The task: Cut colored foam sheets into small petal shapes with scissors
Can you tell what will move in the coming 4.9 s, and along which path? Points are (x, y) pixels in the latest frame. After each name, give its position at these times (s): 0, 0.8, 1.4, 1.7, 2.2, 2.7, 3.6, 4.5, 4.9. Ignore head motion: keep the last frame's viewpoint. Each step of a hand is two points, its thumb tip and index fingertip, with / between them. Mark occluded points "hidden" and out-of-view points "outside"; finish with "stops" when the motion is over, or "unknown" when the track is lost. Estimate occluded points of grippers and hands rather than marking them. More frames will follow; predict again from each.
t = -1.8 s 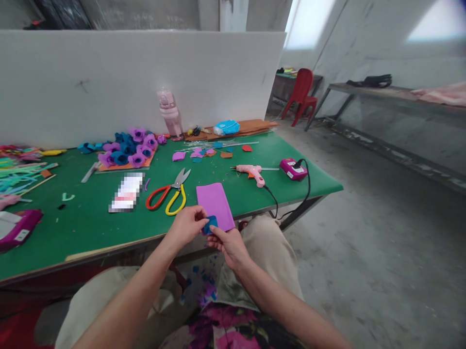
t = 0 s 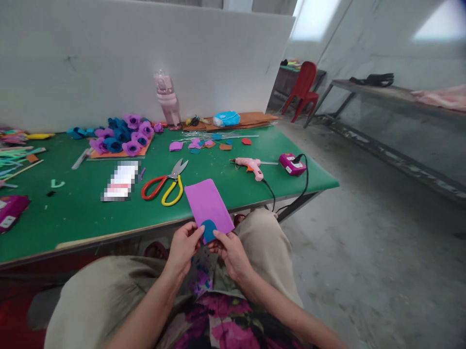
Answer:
purple foam sheet: (208, 207) (213, 208) (214, 208) (213, 207) (214, 209) (208, 217) (209, 212) stops
blue petal template: (209, 231) (210, 231) (211, 232) (210, 232) (211, 232) (212, 243) (219, 234) stops
red and yellow scissors: (169, 181) (169, 181) (169, 181) (169, 181) (169, 181) (169, 181) (169, 181) (150, 253) (172, 261)
left hand: (207, 226)/(203, 232) (202, 221)/(204, 221) (206, 222)/(209, 226) (206, 223)/(209, 228) (206, 221)/(202, 227) (214, 233)/(212, 233) (161, 197)/(163, 193) (163, 254)/(153, 237) unknown
right hand: (214, 230)/(212, 233) (211, 230)/(213, 226) (211, 230)/(211, 228) (211, 230)/(211, 229) (212, 231)/(213, 229) (211, 240)/(211, 230) (217, 229)/(218, 223) stops

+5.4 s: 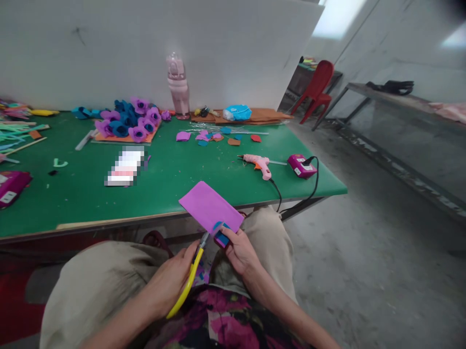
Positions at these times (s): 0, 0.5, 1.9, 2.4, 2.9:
left hand: (193, 272)/(206, 242) (191, 273)/(206, 244) (189, 280)/(203, 256) (195, 271)/(205, 253) unknown

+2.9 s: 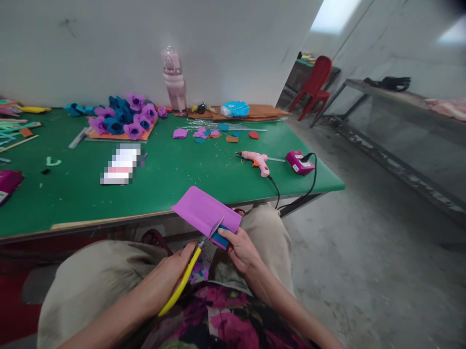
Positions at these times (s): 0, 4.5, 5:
purple foam sheet: (206, 213) (204, 201) (188, 191)
blue petal template: (221, 237) (233, 216) (213, 194)
right hand: (218, 229)/(217, 220) (226, 214)/(218, 203) (207, 194)/(203, 188)

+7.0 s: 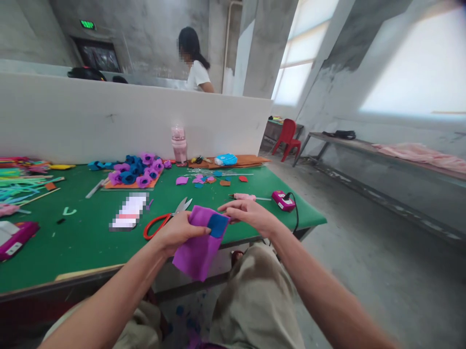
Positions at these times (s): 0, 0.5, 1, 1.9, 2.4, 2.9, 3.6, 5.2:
purple foam sheet: (201, 243) (196, 244) (196, 252) (202, 241) (202, 236) (209, 229) (207, 244) (214, 222)
blue petal template: (217, 226) (216, 227) (217, 236) (223, 234) (224, 231) (229, 223) (228, 232) (231, 215)
red and yellow scissors: (170, 217) (170, 217) (170, 217) (170, 217) (171, 221) (178, 247) (192, 297) (212, 278)
left hand: (215, 232)/(212, 226) (214, 233)/(209, 229) (213, 240)/(210, 237) (194, 228)/(193, 224) (167, 233)/(170, 219) unknown
right hand: (221, 213)/(216, 215) (209, 232)/(207, 229) (210, 238)/(210, 239) (217, 235)/(220, 234) (220, 230)/(223, 231) (223, 222)/(227, 222) (222, 232)/(230, 236) (224, 214)/(228, 216)

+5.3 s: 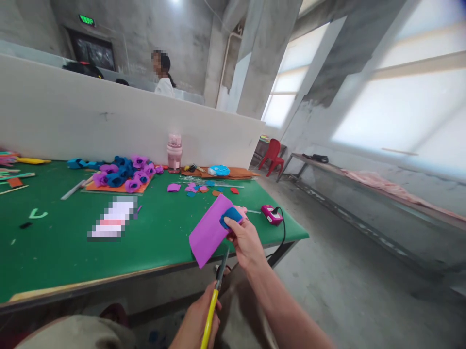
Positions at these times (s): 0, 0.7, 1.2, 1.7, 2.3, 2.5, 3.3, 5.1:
purple foam sheet: (212, 229) (204, 233) (205, 229) (206, 235) (202, 229) (199, 234) (198, 234) (198, 243)
blue petal template: (231, 218) (222, 221) (222, 220) (226, 219) (225, 222) (226, 224) (224, 234) (226, 238)
red and yellow scissors: (201, 292) (183, 283) (184, 279) (187, 281) (191, 275) (196, 278) (199, 272) (197, 274)
right hand: (224, 217)/(227, 219) (214, 223)/(216, 217) (215, 223)/(217, 218) (219, 222)/(221, 218) (218, 225)/(222, 221) (218, 227)/(225, 228) (216, 236)/(220, 235) (218, 240)/(222, 239)

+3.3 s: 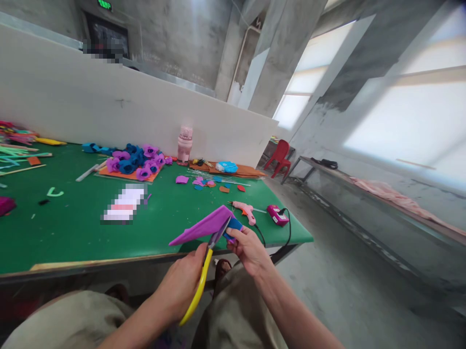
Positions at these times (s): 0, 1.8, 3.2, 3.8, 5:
purple foam sheet: (208, 226) (207, 235) (195, 198) (194, 200) (195, 202)
blue petal template: (233, 228) (235, 232) (217, 198) stops
red and yellow scissors: (206, 262) (206, 264) (187, 221) (190, 226) (193, 226)
left hand: (200, 276)/(210, 258) (218, 274)/(214, 278) (199, 227)/(193, 232) (191, 230)/(196, 225) unknown
right hand: (225, 229)/(229, 229) (227, 233)/(230, 233) (209, 200)/(212, 201) (213, 197)/(213, 199) (217, 196)/(218, 201)

